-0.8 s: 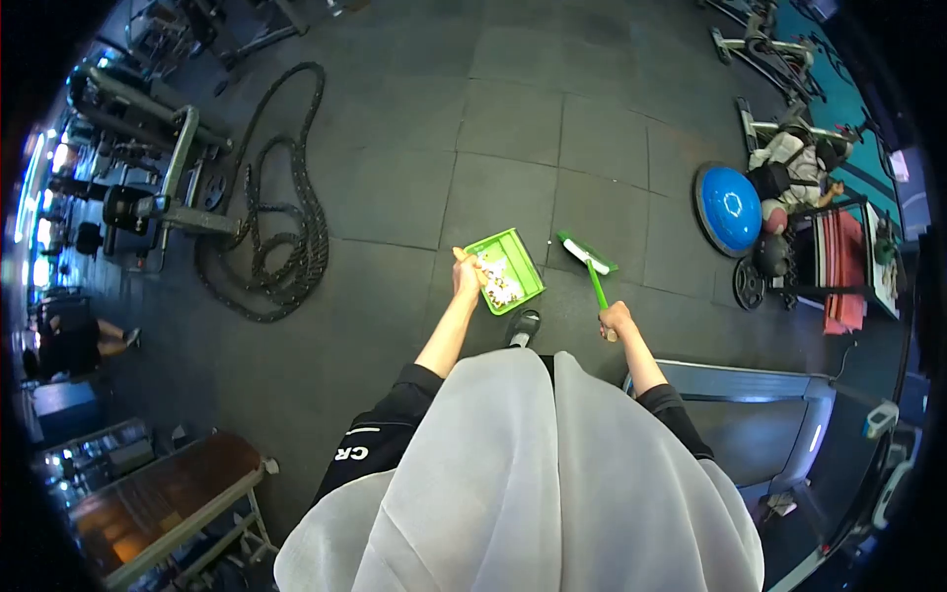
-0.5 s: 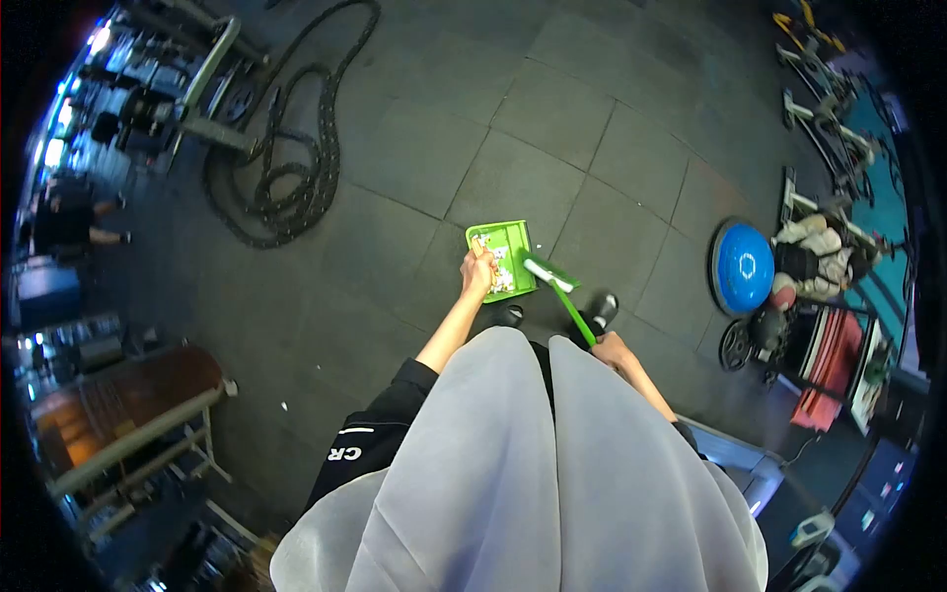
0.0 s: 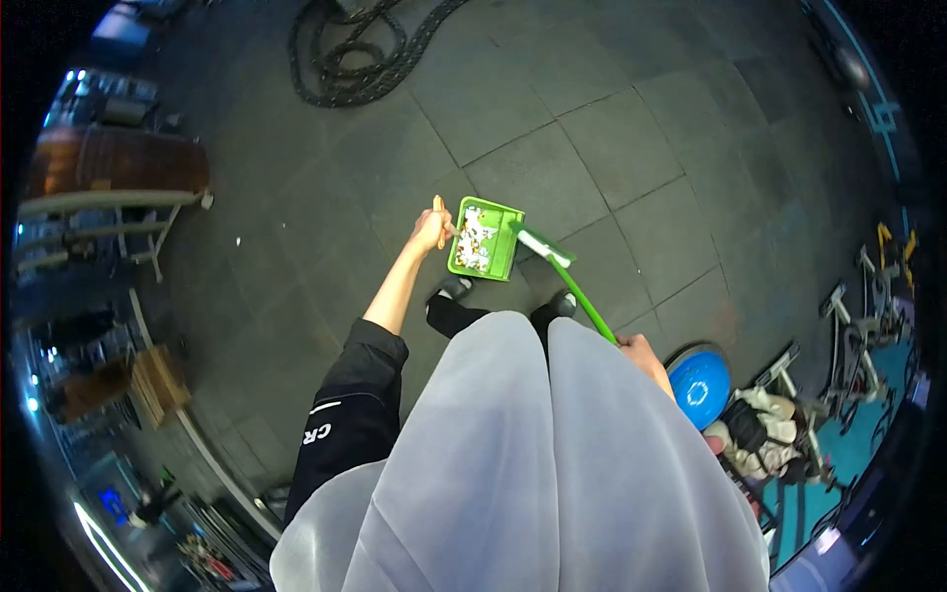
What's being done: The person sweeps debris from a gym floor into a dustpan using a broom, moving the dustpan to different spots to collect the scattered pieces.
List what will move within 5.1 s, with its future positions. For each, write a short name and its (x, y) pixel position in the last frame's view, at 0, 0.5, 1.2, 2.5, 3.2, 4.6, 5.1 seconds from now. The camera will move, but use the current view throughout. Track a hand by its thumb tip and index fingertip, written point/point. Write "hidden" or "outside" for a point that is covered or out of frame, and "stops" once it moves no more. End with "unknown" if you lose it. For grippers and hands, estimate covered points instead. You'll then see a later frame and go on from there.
green dustpan with orange handle: (485, 240) (432, 250) (451, 246) (480, 251) (492, 227) (485, 231) (477, 239)
green and white broom: (556, 263) (503, 265) (560, 230) (547, 258) (629, 276) (607, 278) (626, 291)
left hand: (447, 220)/(445, 228) (381, 262)/(384, 264) (407, 260)/(406, 256) (419, 263)/(420, 258) (408, 266)/(409, 252) (425, 234)/(427, 230) (417, 239)/(419, 240)
right hand: (613, 349)/(614, 345) (569, 321)/(581, 320) (604, 306)/(610, 306) (619, 310)/(621, 307) (667, 356)/(667, 367) (625, 337)/(631, 342) (646, 368)/(644, 371)

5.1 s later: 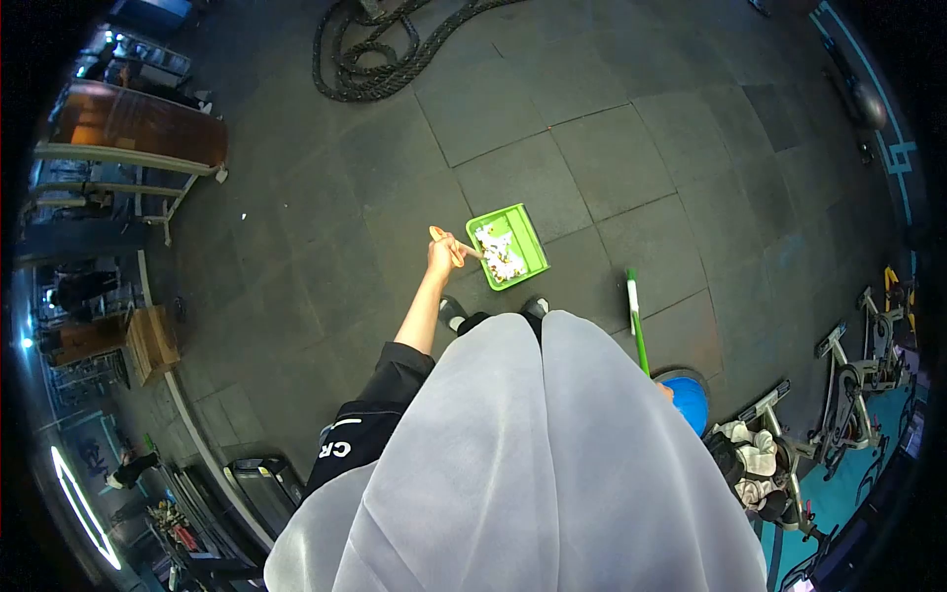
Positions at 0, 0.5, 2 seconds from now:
green and white broom: (635, 309) (608, 292) (644, 336)

